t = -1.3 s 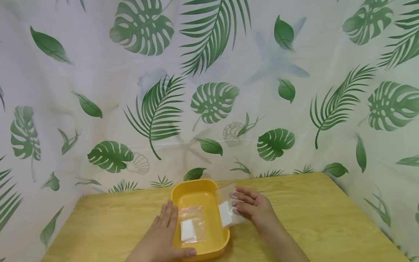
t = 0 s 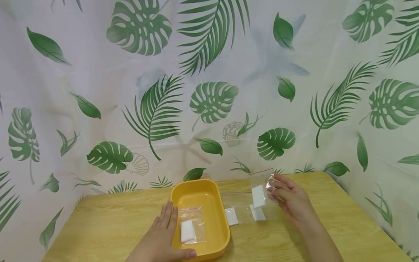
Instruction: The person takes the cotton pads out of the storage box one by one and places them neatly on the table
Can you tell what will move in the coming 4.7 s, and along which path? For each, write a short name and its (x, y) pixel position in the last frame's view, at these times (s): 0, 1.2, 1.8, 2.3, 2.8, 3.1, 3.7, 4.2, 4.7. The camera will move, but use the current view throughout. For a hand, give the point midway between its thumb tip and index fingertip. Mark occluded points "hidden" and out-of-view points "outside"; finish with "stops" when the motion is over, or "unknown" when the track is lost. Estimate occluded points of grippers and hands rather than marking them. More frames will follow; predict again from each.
cotton pad in clear zip bag: (262, 191) (275, 195) (280, 197) (284, 203) (284, 206) stops
right hand: (272, 177) (284, 179) (288, 182) (290, 183) (292, 188) (291, 189) (250, 181) (229, 175) (218, 182)

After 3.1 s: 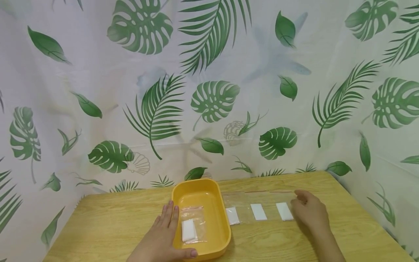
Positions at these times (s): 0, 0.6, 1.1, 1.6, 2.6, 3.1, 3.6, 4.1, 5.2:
cotton pad in clear zip bag: (192, 226) (192, 226) (192, 226) (192, 226) (192, 226) (192, 226) (189, 224) (190, 227) (205, 208)
right hand: (293, 189) (251, 181) (230, 174) (219, 181) (208, 193) (209, 193) (205, 194) (202, 201) (216, 188)

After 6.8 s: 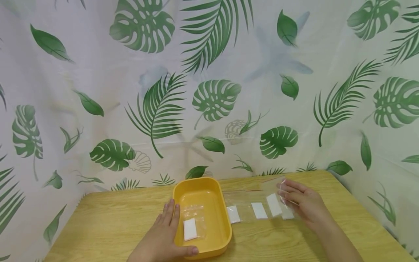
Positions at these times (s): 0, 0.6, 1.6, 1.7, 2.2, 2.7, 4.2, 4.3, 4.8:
cotton pad in clear zip bag: (276, 199) (289, 199) (309, 203) (310, 203) (312, 206) stops
right hand: (282, 180) (295, 181) (314, 185) (314, 186) (317, 188) (322, 188) (253, 176) (246, 177) (226, 177)

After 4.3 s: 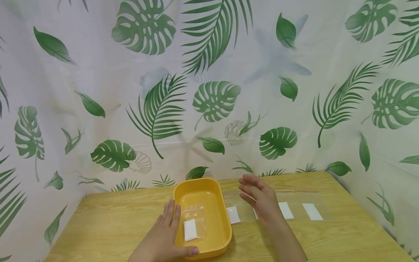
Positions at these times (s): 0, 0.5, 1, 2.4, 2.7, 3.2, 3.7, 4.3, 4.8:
cotton pad in clear zip bag: (193, 225) (193, 225) (193, 225) (191, 223) (197, 205) (240, 211) (274, 200) (297, 197) (322, 198)
right hand: (246, 177) (226, 177) (213, 186) (200, 202) (209, 192) (250, 193) (280, 183) (302, 180) (325, 182)

